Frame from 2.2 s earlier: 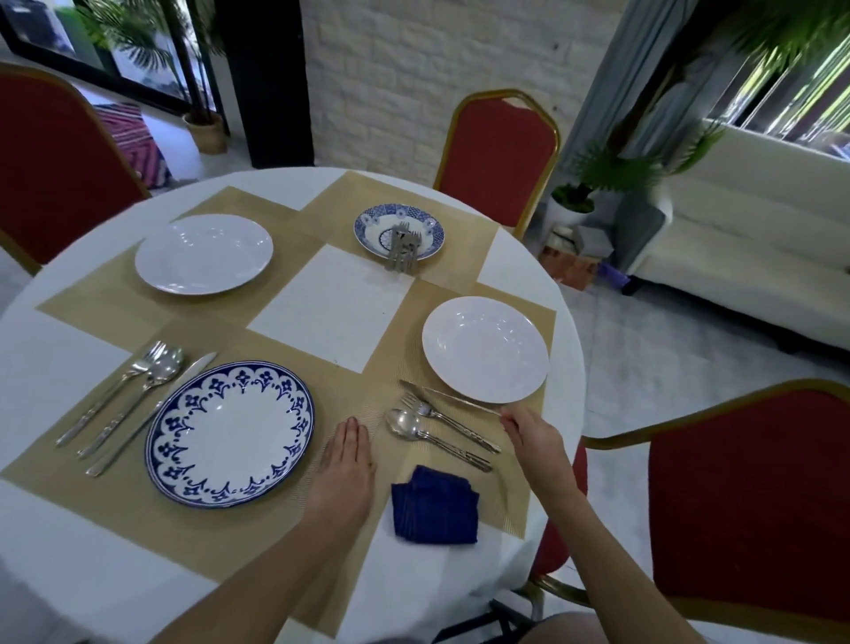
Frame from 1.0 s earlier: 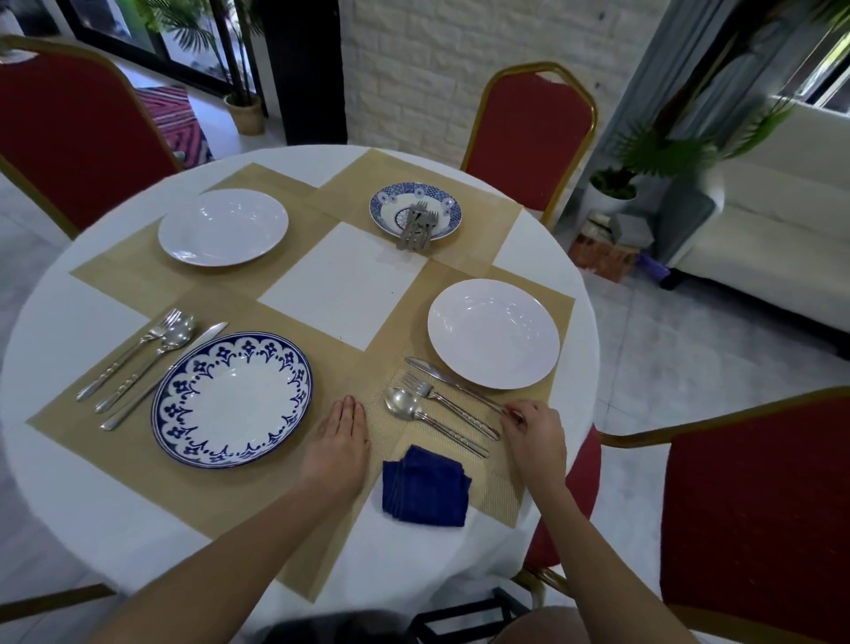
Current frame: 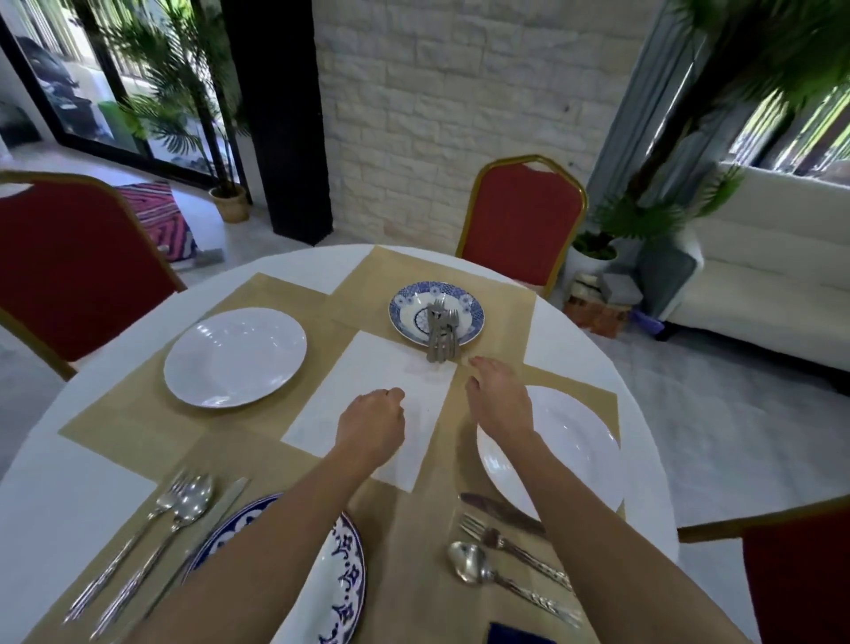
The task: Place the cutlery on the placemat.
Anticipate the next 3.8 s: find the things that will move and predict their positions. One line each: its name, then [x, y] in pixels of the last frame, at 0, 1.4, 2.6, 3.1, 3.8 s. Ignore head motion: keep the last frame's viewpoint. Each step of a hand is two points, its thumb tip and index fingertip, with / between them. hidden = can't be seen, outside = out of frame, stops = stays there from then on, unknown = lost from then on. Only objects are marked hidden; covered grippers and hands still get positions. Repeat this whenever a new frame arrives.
silver spoon: hidden hidden [370, 346] [393, 321] [393, 312]
silver fork: hidden [449, 334] [418, 353] [453, 332] [456, 333]
left hand: [394, 400]/[398, 389] [433, 349]/[421, 350] [400, 377]/[401, 377] [415, 350]/[410, 352] [411, 328]/[409, 338]
right hand: [477, 376]/[473, 362] [445, 353]/[447, 357] [417, 375]/[414, 381] [454, 343]/[449, 343] [445, 345]/[444, 342]

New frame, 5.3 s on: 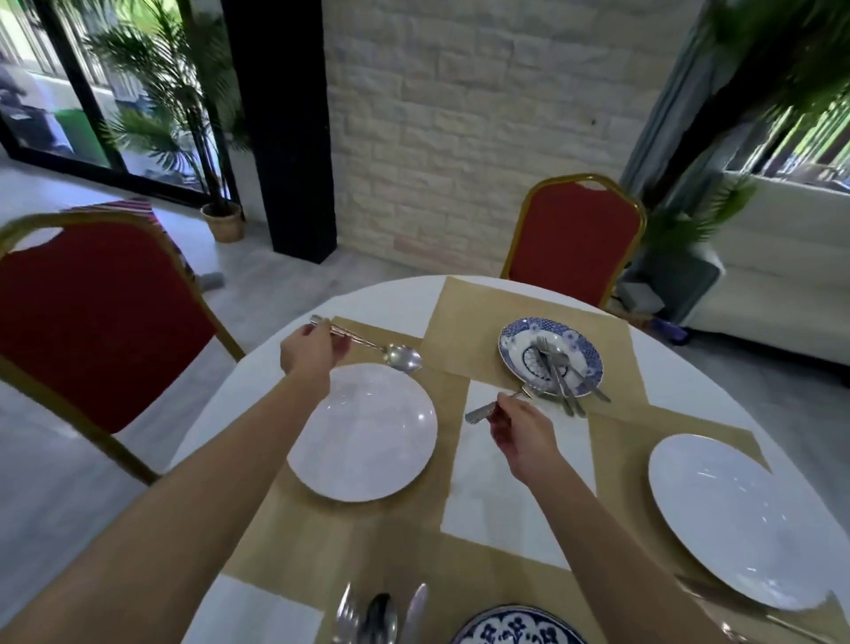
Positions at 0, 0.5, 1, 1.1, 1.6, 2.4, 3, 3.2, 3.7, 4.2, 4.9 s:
silver spoon: [371, 344] [384, 337] [393, 344] stops
silver fork: [499, 404] [476, 383] [463, 373] [466, 364] [440, 337] [386, 360] stops
left hand: [325, 321]/[332, 326] [355, 325]/[353, 323] [363, 334]/[362, 339] [361, 333]/[359, 341] [391, 326]/[396, 334] [345, 343]/[351, 344] [348, 343]/[348, 343] [381, 324]/[386, 323] [496, 441]/[495, 420] [511, 472]/[501, 432] [517, 469]/[500, 433]
right hand: [496, 399]/[497, 404] [466, 375]/[468, 377] [454, 362]/[458, 364] [453, 355]/[458, 358] [425, 331]/[431, 333] [467, 431]/[480, 408] [467, 435]/[482, 410] [468, 437]/[481, 411] [560, 441]/[562, 420] [578, 402]/[581, 424] [596, 430]/[606, 432]

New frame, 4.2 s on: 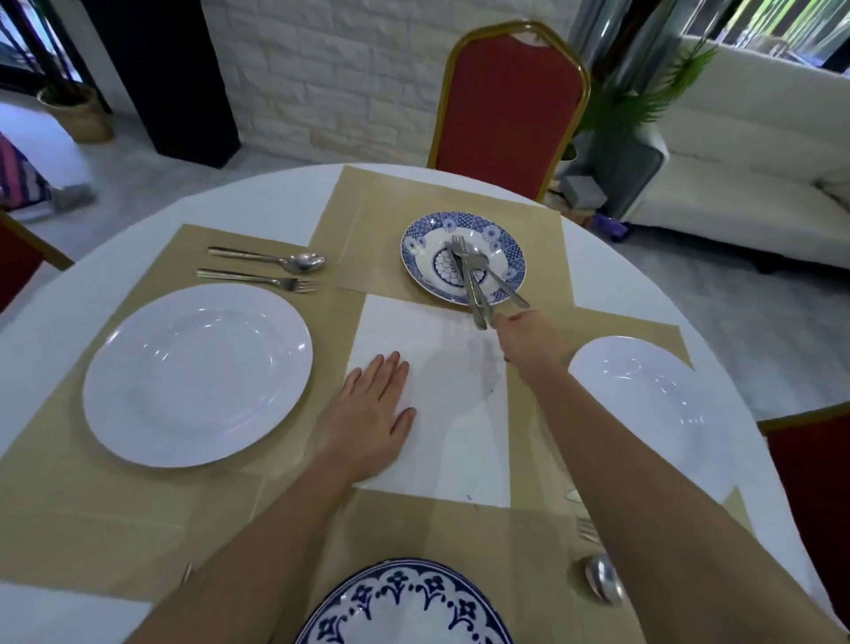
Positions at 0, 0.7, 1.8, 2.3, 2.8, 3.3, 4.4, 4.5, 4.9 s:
silver table knife: [483, 300] [496, 301] [374, 332] [282, 263] [256, 249] [207, 285] [258, 294] stops
left hand: [410, 406]/[402, 357] [419, 400]/[403, 358] [352, 349]/[369, 351] [184, 259]/[197, 260] [160, 226]/[157, 222] [170, 268]/[167, 264] [170, 275]/[169, 280] [170, 275]/[171, 278] [181, 272]/[176, 275]
right hand: [494, 312]/[497, 338] [514, 344]/[524, 345] [432, 278]/[429, 282] [345, 259]/[349, 260] [327, 263]/[320, 268] [374, 368]/[397, 345] [367, 370]/[396, 346] stops

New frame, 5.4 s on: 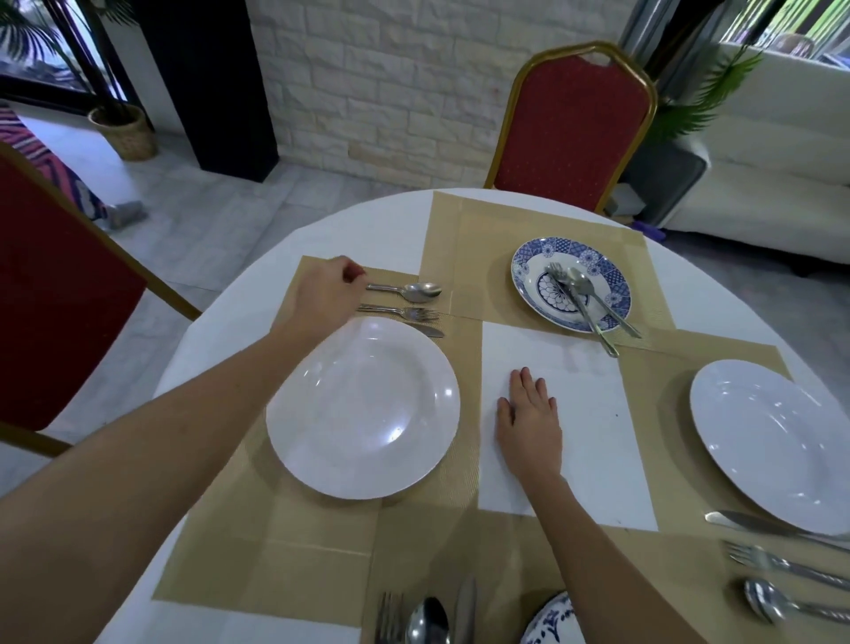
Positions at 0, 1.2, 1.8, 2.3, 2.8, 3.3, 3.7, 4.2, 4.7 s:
silver spoon: [606, 305] [611, 303] [610, 302] [613, 299] [621, 289] [650, 269] [658, 279] [645, 290] [688, 288]
silver fork: [583, 311] [583, 311] [583, 311] [583, 311] [583, 311] [585, 306] [589, 300] [591, 298] [611, 312]
left hand: [359, 274]/[363, 277] [584, 423]/[536, 385] [578, 423]/[535, 385] [576, 421]/[532, 389] [606, 376]/[577, 355] [618, 340]/[598, 336] [611, 336]/[603, 337] [608, 335]/[609, 354] [633, 348]/[644, 357]
right hand: [506, 398]/[518, 370] [656, 347]/[655, 339] [626, 333]/[633, 339] [643, 333]/[638, 332] [650, 303]/[652, 305] [692, 265]/[701, 268] [668, 242]/[675, 252] [644, 253]/[650, 270] [634, 310]/[639, 329]

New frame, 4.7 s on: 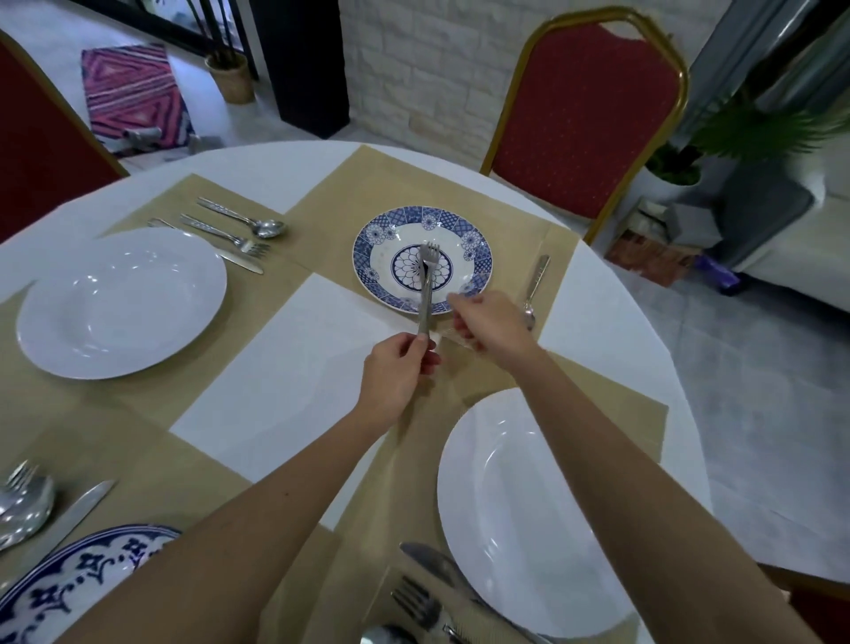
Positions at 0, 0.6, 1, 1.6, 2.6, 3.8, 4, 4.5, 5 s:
silver fork: [426, 292] [430, 299] [422, 298] [411, 288] [525, 267] [483, 253] stops
silver table knife: hidden [416, 297] [416, 297] [406, 287] [421, 287] [421, 287] [421, 287] [421, 287] [399, 254]
small blue patterned dish: [422, 260] [422, 260] [422, 260] [422, 260] [422, 260] [423, 261] [420, 257] [405, 230] [398, 228]
left hand: [420, 335]/[434, 350] [433, 353]/[444, 370] [400, 353]/[416, 361] [416, 345]/[424, 346] [383, 349]/[353, 314] [356, 343]/[322, 309] stops
right hand: [449, 297]/[451, 321] [437, 344]/[442, 348] [432, 343]/[434, 342] [408, 298]/[423, 330] [581, 217]/[572, 231] [481, 278]/[482, 278] [476, 274]/[475, 274] [453, 250]/[454, 246] [392, 279]/[412, 280]

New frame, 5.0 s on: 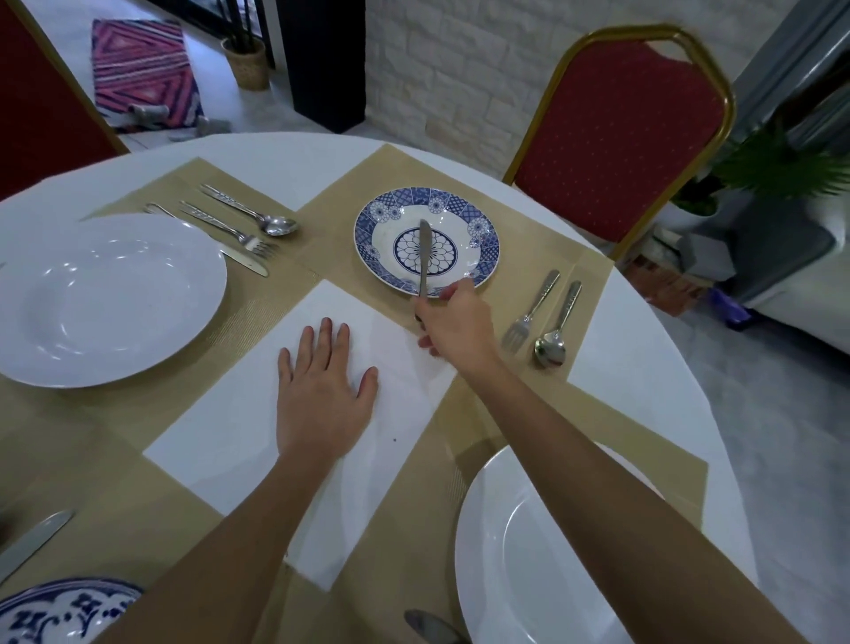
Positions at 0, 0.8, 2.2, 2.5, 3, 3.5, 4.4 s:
silver table knife: [424, 270] [537, 288] [498, 299] stops
left hand: [367, 367]/[338, 323] [367, 370]/[337, 329] [371, 369]/[340, 328] [350, 382]/[332, 344] outside/[362, 599] outside outside
right hand: [415, 298]/[437, 301] [574, 249]/[569, 254] [533, 261]/[518, 269] [495, 320]/[507, 305] outside/[502, 596] outside outside

